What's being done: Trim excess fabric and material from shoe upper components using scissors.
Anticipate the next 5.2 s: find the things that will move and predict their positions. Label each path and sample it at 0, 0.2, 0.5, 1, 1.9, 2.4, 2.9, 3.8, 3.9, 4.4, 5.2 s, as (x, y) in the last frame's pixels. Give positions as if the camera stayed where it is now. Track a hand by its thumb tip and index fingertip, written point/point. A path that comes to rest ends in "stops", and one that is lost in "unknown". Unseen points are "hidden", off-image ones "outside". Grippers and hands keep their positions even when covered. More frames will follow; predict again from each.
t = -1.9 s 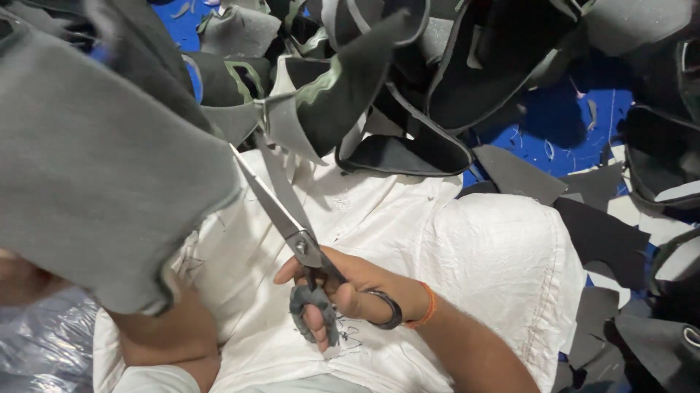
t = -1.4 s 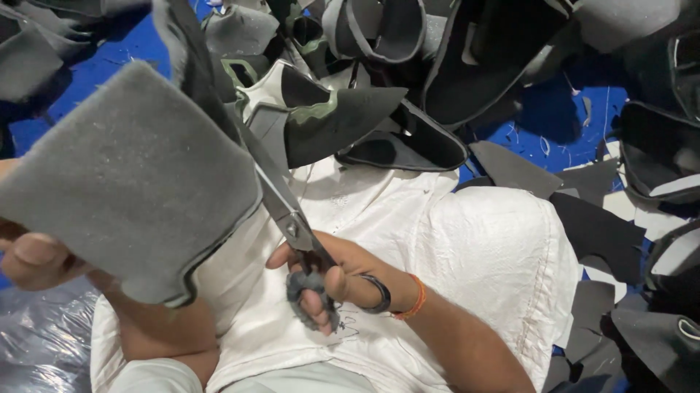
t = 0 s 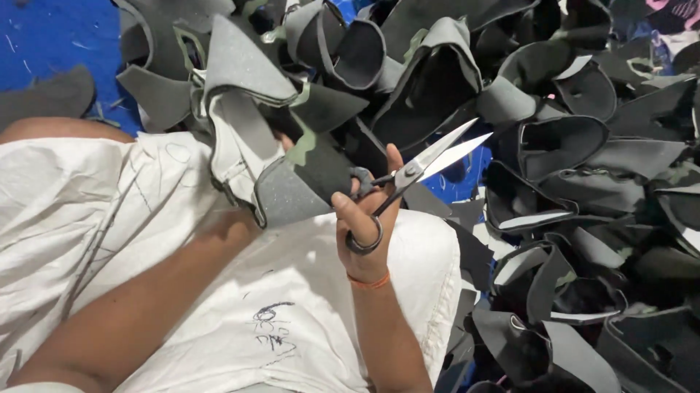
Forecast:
large metal scissors: (410, 172) (436, 177) (442, 185) (425, 180) (417, 171) (423, 176) (405, 164) (330, 231) (333, 235) (351, 234) (316, 242)
black and grey shoe upper with green trim: (273, 147) (286, 182) (341, 178) (338, 158) (336, 173) (336, 177) (306, 153) (291, 154) (298, 157) (293, 161) (308, 145)
left hand: (252, 178)/(267, 169) (173, 101)/(172, 91) (298, 173)/(302, 144) (330, 194)/(327, 188) (298, 148)/(295, 149) (323, 205)/(318, 195) (303, 199)/(299, 198) (293, 187)/(291, 189) (294, 189)/(293, 189) (233, 139)/(236, 130) (276, 170)/(247, 129)
right hand: (340, 205)/(386, 149) (361, 203)/(400, 150) (362, 201)/(398, 162) (352, 203)/(386, 156) (349, 204)/(378, 156) (357, 212)/(380, 161) (356, 193)/(378, 152) (331, 263)/(321, 259) (330, 267)/(321, 259) (345, 254)/(334, 252) (312, 272)/(299, 257)

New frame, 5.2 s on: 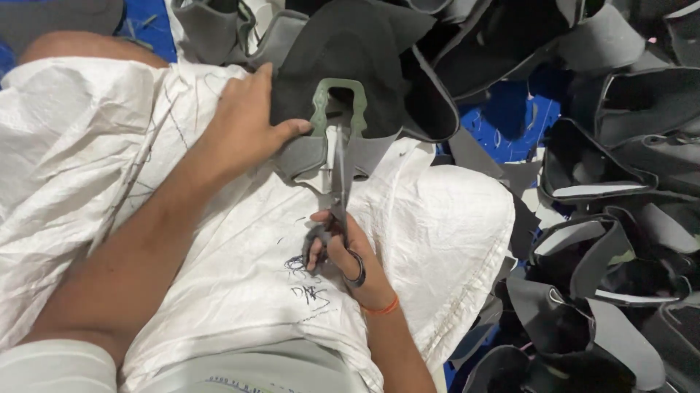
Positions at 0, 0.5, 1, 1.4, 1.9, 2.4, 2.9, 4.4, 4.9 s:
large metal scissors: (338, 205) (384, 218) (345, 233) (339, 231) (339, 233) (353, 226) (442, 180) (387, 229) (384, 217)
black and grey shoe upper with green trim: (337, 96) (343, 84) (342, 83) (326, 89) (333, 95) (333, 88) (356, 108) (373, 117) (380, 123)
left hand: (300, 122)/(270, 72) (313, 129)/(316, 87) (299, 125)/(296, 66) (300, 131)/(295, 71) (308, 132)/(300, 103) (305, 128)/(294, 80) (308, 173)/(317, 139) (300, 70)/(373, 79) (302, 88)/(372, 78)
right hand: (331, 237)/(319, 218) (347, 242)/(354, 206) (349, 285)/(324, 228) (345, 283)/(317, 231) (305, 276)/(316, 256) (309, 256)/(324, 247) (381, 212)/(397, 179) (444, 306)/(348, 245) (408, 276)/(350, 241)

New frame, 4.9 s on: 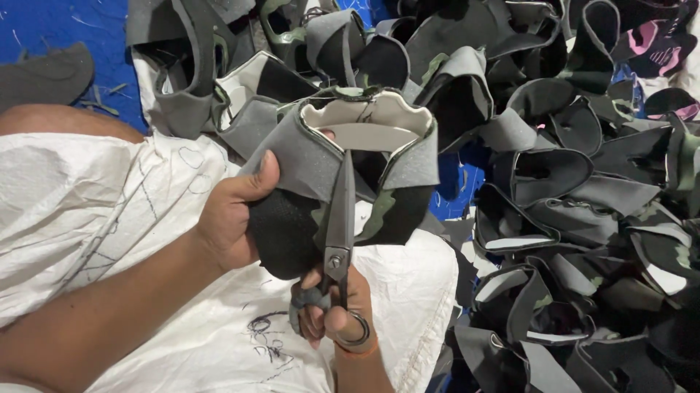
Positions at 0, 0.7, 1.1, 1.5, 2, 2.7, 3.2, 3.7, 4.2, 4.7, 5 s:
large metal scissors: (336, 261) (335, 260) (363, 282) (444, 262) (412, 279) (326, 264) (324, 261) (327, 257) (325, 256) (400, 205) (405, 214)
black and grey shoe upper with green trim: (334, 180) (323, 187) (320, 156) (353, 211) (323, 219) (227, 141) (236, 145) (238, 146) (261, 148) (278, 159) hidden
left hand: (268, 149)/(327, 143) (276, 157)/(321, 161) (280, 218)/(289, 187) (293, 265)/(326, 257) (310, 264)/(338, 202) (275, 188)/(267, 136) (281, 195)/(276, 143) (284, 194)/(279, 142) (291, 188)/(291, 157) (278, 97)/(269, 49) outside
right hand: (357, 316)/(304, 284) (320, 311)/(307, 272) (359, 344)/(314, 282) (384, 272)/(413, 237) (353, 284)/(386, 260) (327, 324)/(298, 258) (320, 320)/(296, 255) (285, 288)/(299, 263) (286, 279)/(298, 247) (358, 221)/(364, 207) (373, 230)/(378, 218)

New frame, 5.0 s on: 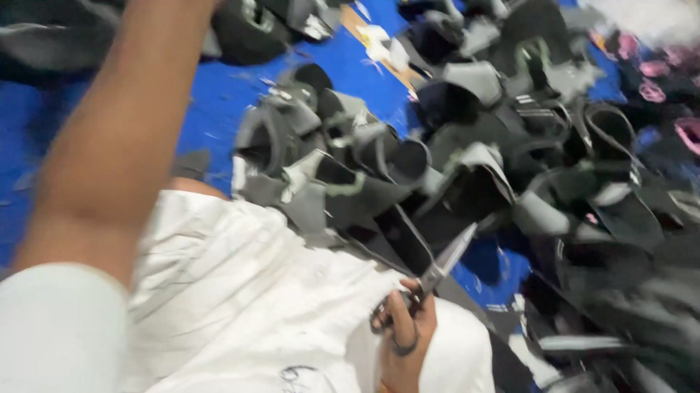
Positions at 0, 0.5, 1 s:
large metal scissors: (431, 278) (414, 268) (425, 281)
black and grey shoe upper with green trim: (334, 196) (322, 189) (340, 202)
left hand: (327, 84)/(323, 59) (340, 208)/(339, 171) (334, 205)/(325, 195)
right hand: (399, 295)/(405, 283) (381, 282)/(389, 268) (379, 286)/(408, 261)

